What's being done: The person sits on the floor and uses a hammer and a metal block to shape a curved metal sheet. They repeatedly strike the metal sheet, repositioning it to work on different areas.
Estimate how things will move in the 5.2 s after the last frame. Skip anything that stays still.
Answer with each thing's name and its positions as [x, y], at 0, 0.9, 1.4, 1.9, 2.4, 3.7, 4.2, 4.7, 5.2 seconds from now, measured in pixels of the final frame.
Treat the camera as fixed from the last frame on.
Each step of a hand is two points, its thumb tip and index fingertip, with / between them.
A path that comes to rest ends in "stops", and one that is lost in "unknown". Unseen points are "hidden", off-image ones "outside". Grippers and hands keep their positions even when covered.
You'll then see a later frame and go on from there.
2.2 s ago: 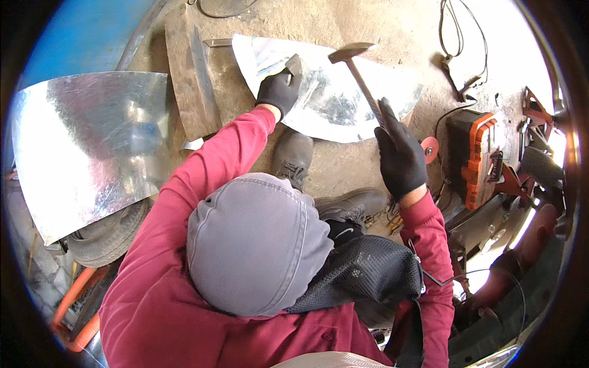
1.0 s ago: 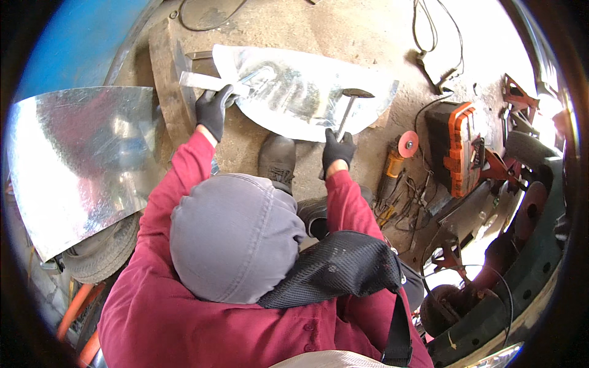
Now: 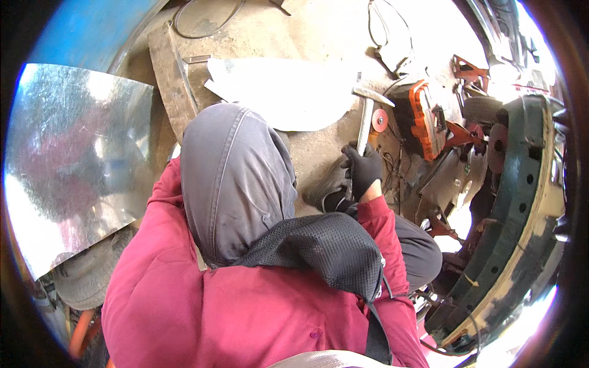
hammer with metal handle: [365, 124] [339, 101] [366, 83] [342, 83] [310, 81] [339, 89] [331, 92] [326, 88] [336, 72]
flat metal block: [217, 89] [214, 94] [239, 70] [257, 72] [272, 78] [253, 47] [257, 65] [262, 72] [281, 77]
curved half-round shiny metal sheet: [285, 92] [292, 79] stops
left hand: [242, 99]/[241, 100] [222, 102]/[223, 104] [259, 76]/[256, 79] [270, 79]/[260, 90] [277, 79]/[267, 86] [263, 57]/[253, 63] [266, 76]/[257, 81] [272, 78]/[261, 86] [282, 81]/[277, 81]
right hand: [346, 148]/[349, 145] [341, 126]/[344, 125] [366, 113]/[366, 114] [348, 108]/[353, 93] [324, 109]/[323, 85] [346, 117]/[349, 95] [337, 118]/[341, 99] [335, 117]/[338, 95] [335, 106]/[338, 82]

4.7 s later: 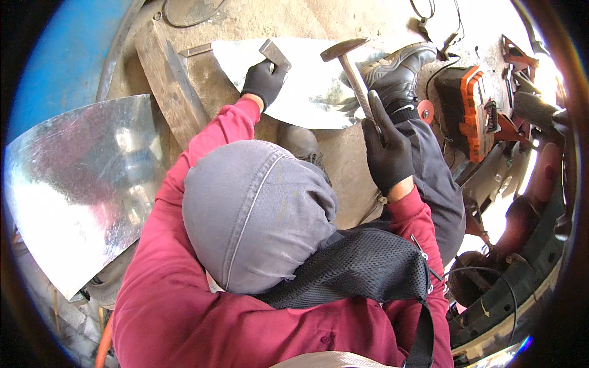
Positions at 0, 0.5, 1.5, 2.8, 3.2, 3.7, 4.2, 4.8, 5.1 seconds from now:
hammer with metal handle: [356, 85] [369, 64] [400, 31] [362, 64] [346, 77] [384, 65] [373, 74] [383, 84] [387, 71]
flat metal block: [275, 56] [301, 60] [295, 54] [294, 53] [309, 58] [299, 51] [298, 47] [297, 50] [303, 50]
left hand: [289, 63]/[277, 72] [303, 65]/[297, 64] [294, 62]/[290, 60] [298, 63]/[290, 63] [303, 65]/[302, 61] [299, 63]/[300, 57] [299, 59]/[298, 56] [299, 61]/[299, 58] [302, 62]/[304, 58]
right hand: [367, 125]/[372, 96] [368, 111]/[372, 78] [405, 90]/[418, 54] [371, 107]/[379, 73] [367, 110]/[376, 79] [386, 110]/[403, 81] [370, 115]/[378, 96] [378, 125]/[379, 118] [383, 113]/[386, 104]

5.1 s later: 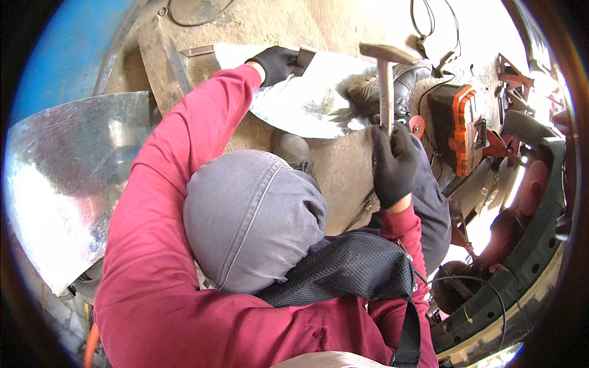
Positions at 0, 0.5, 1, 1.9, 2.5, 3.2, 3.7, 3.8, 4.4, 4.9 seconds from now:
hammer with metal handle: [386, 90] [354, 88] [389, 101] [456, 92] [399, 94] [379, 171] [390, 201] [377, 194] [332, 136] [374, 111]
flat metal block: [304, 61] [308, 64] [315, 72] [312, 68] [316, 70] [247, 47] [255, 51] [253, 44] [231, 40] [238, 99]
curved half-round shiny metal sheet: [304, 94] [304, 94] [304, 94] [304, 94] [304, 94] [300, 89] [329, 90] [327, 87] [311, 83] [332, 79]
left hand: [302, 72]/[304, 68] [300, 71]/[306, 71] [302, 74]/[308, 75] [301, 73]/[311, 72] [303, 74]/[312, 77] [250, 55]/[246, 54] [249, 69]/[243, 60] [250, 64]/[242, 52] [230, 58]/[225, 44] [240, 102]/[240, 100]
right hand: [378, 130]/[381, 122] [356, 124]/[357, 118] [366, 130]/[370, 124] [407, 127]/[402, 121] [375, 129]/[373, 125] [370, 193]/[363, 197] [372, 227]/[365, 227] [358, 221]/[357, 223] [317, 145]/[319, 146] [355, 114]/[355, 114]

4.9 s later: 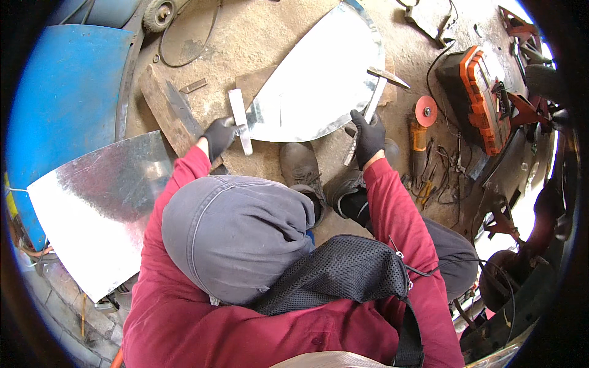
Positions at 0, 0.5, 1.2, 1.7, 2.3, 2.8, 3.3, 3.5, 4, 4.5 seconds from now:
hammer with metal handle: [374, 103] [400, 111] [360, 97] [411, 122] [497, 214] [488, 141] [450, 130] [448, 130] [444, 129] [413, 100]
flat metal block: [240, 121] [277, 130] [242, 112] [203, 95] [254, 68] [293, 52] [303, 86] [296, 80] [298, 78] [310, 73]
curved half-round shiny metal sheet: [320, 81] [358, 91] [316, 95] [318, 77] stops
left hand: [242, 124]/[243, 121] [279, 136]/[284, 134] [258, 119]/[257, 114] [219, 96]/[218, 89] unknown
right hand: [353, 111]/[355, 111] [380, 134]/[383, 130] [361, 125]/[361, 118] [402, 153]/[408, 143] [491, 241]/[499, 231] [472, 179]/[477, 166] [445, 164]/[446, 156] [444, 164]/[445, 154] [441, 161]/[443, 153] [422, 144]/[426, 115]

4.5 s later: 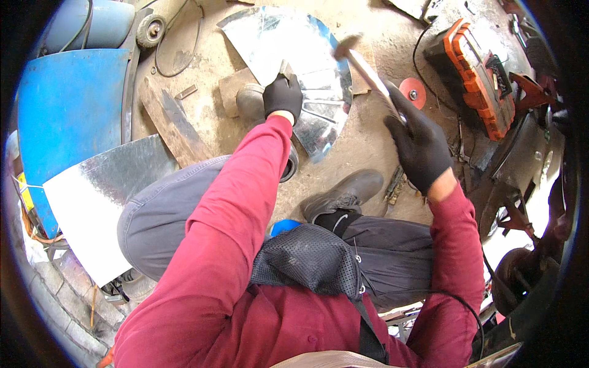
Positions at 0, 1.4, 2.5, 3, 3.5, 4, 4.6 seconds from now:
hammer with metal handle: [371, 78] [326, 58] [278, 18] [318, 57] [314, 68] [307, 29] [320, 52]
right hand: [388, 124]/[389, 92] [355, 99]/[342, 65] [334, 87]/[315, 41] [345, 95]/[329, 62] [346, 103]/[321, 66] [342, 81]/[327, 39] [345, 87]/[331, 55]

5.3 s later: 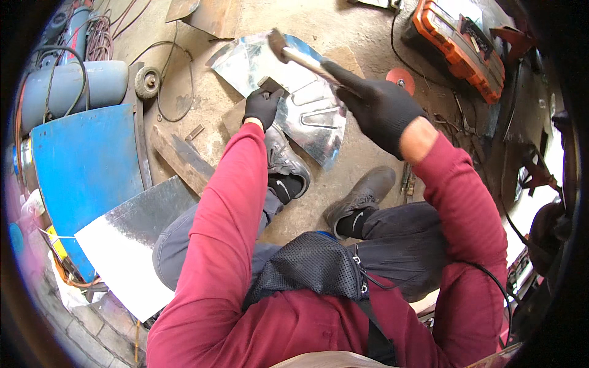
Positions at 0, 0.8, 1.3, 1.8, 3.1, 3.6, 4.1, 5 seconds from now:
hammer with metal handle: [308, 63] [282, 49] [310, 65] [291, 45] [317, 57] [338, 60] [363, 118] [503, 151]
flat metal block: [271, 86] [275, 89] [277, 86] [281, 85] [306, 69] [310, 64] [180, 76] [133, 177]
curved half-round shiny metal sheet: [287, 85] [287, 85] [287, 85] [287, 85] [287, 85] [287, 85] [292, 89] [271, 161]
left hand: [280, 91]/[275, 95] [285, 91]/[280, 97] [289, 90]/[281, 97] [291, 87]/[284, 92] [312, 75]/[308, 77] [316, 73]/[311, 71] [184, 96]/[184, 90] [153, 181]/[155, 169]
right hand: [344, 97]/[323, 63] [324, 89]/[303, 47] [342, 98]/[322, 67] [328, 85]/[312, 46] [353, 94]/[339, 64] [359, 94]/[357, 71] [349, 137]/[356, 134] [485, 192]/[500, 166]

